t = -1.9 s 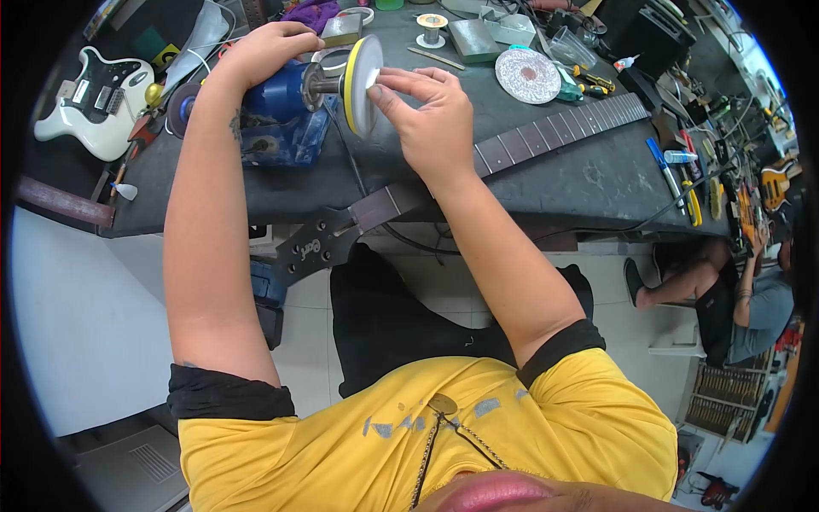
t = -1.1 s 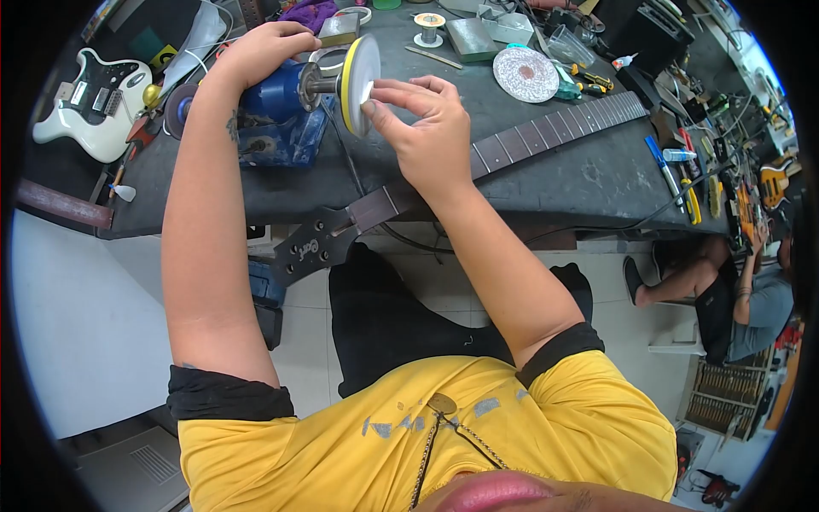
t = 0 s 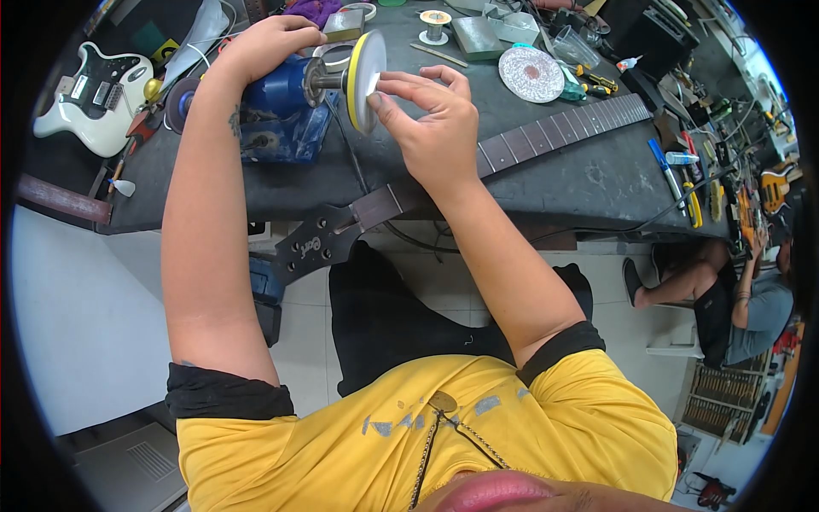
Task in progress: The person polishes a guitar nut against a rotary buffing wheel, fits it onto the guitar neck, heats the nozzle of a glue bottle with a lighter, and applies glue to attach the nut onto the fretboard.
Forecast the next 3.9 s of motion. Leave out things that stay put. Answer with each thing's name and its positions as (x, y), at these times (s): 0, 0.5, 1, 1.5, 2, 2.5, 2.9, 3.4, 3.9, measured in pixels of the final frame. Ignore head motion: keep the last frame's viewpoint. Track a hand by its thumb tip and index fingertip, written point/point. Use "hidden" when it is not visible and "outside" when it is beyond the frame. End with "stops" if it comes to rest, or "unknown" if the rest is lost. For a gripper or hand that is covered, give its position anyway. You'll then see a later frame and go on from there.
right hand: (372, 107)/(377, 94) (375, 96)/(380, 82) (377, 90)/(382, 78) (376, 90)/(382, 78) (374, 102)/(377, 90) (372, 109)/(375, 95) (371, 99)/(375, 85) (372, 94)/(377, 80) (375, 98)/(381, 86)

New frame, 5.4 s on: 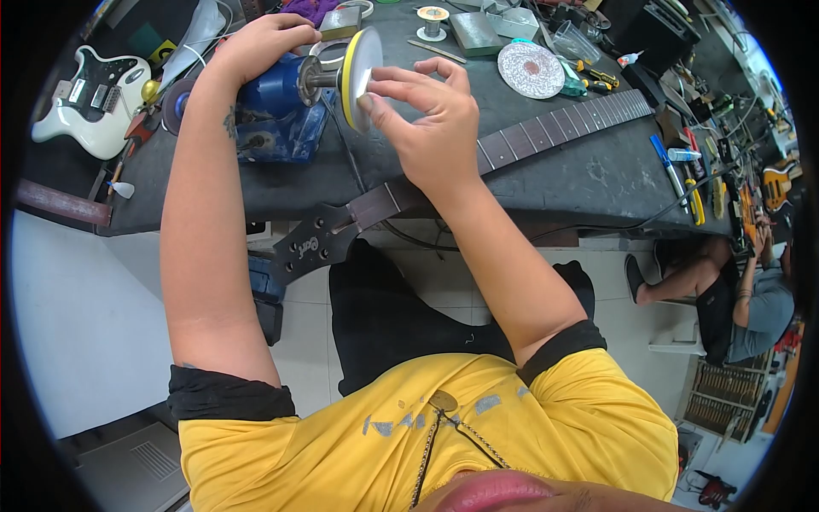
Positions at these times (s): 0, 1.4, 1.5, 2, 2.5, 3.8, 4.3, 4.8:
small white guitar nut: (363, 83) (353, 105) (350, 108) (354, 107) (358, 94) (352, 104) (444, 165) (489, 163)
right hand: (369, 107)/(371, 93) (361, 129)/(363, 108) (360, 132)/(362, 110) (362, 131)/(365, 110) (362, 121)/(368, 102) (360, 128)/(364, 107) (484, 184)/(448, 139) (531, 166)/(476, 153)

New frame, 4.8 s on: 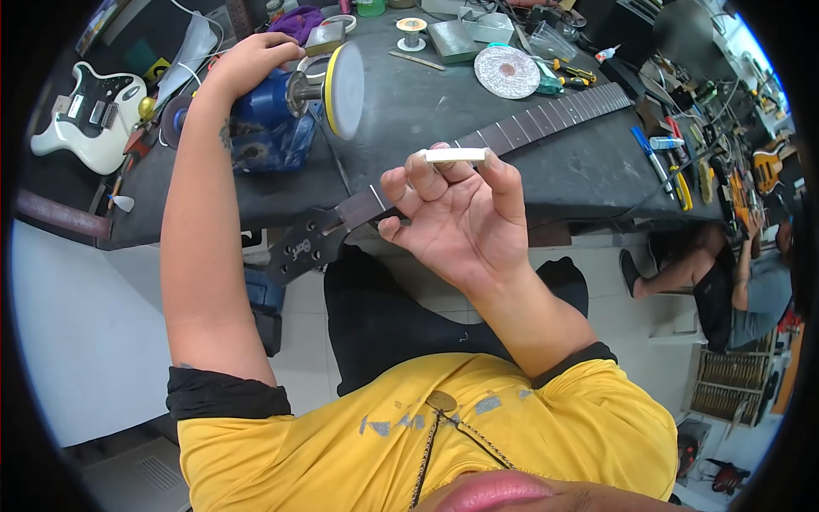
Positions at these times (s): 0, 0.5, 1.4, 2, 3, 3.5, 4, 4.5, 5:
small white guitar nut: (456, 155) (446, 147) (469, 166) (519, 243) (508, 284) (495, 289) (493, 275) (521, 287) (556, 277)
left hand: (293, 54)/(293, 46) (296, 51)/(296, 45) (270, 33)/(259, 14) (487, 250)/(512, 232) (490, 299)/(507, 253) (472, 314)/(500, 256) (478, 287)/(499, 268) (261, 53)/(265, 47) (297, 48)/(295, 68)
right hand: (495, 155)/(443, 147) (481, 142)/(439, 148) (509, 163)/(459, 165) (538, 238)/(501, 240) (535, 272)/(495, 277) (523, 267)/(476, 280) (525, 259)/(481, 266) (546, 290)/(523, 274) (577, 276)/(558, 271)

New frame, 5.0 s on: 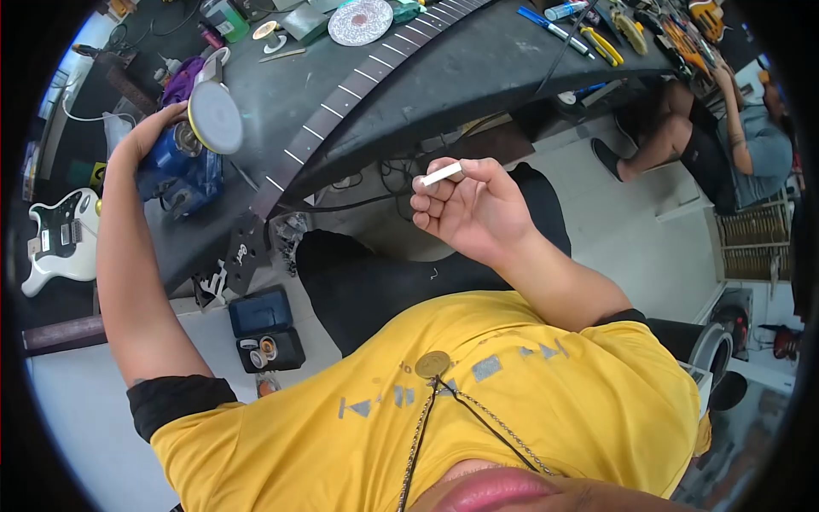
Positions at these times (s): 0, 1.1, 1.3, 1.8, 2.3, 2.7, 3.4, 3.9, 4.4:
small white guitar nut: (442, 174) (406, 240) (393, 236) (294, 237) (254, 214) stops
left hand: (179, 104)/(190, 117) (375, 266)/(363, 234) (390, 262)/(384, 233) (303, 257)/(278, 230) (262, 229)/(251, 217) stops
right hand: (468, 164)/(438, 168) (430, 269)/(417, 186) (419, 257)/(409, 199) (376, 249)/(360, 240) (326, 124)/(324, 111) stops

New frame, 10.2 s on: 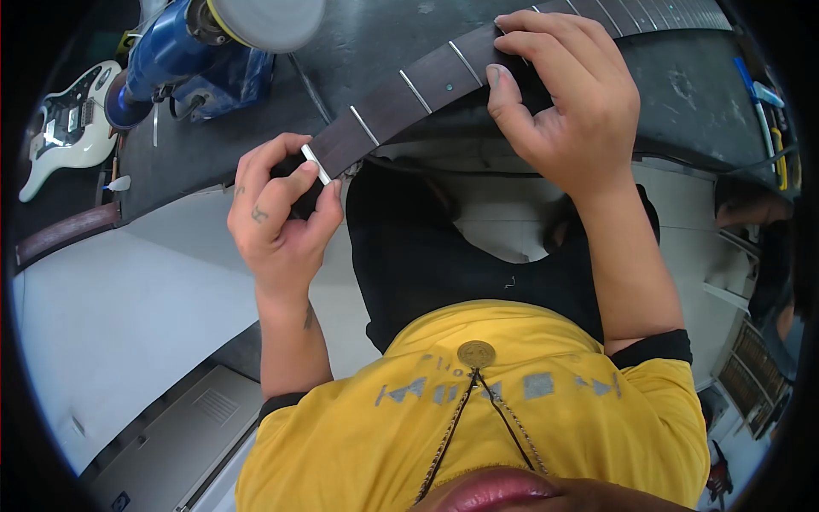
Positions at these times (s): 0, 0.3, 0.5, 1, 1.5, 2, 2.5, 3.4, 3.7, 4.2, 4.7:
left hand: (326, 181)/(309, 170) (326, 183)/(312, 172) (329, 184)/(312, 175) (335, 179)/(315, 172) (330, 187)/(307, 177) (330, 189)/(308, 179) (324, 191)/(302, 181) (328, 184)/(310, 175) (325, 190)/(305, 181) (329, 187)/(290, 160) (323, 187)/(281, 150)

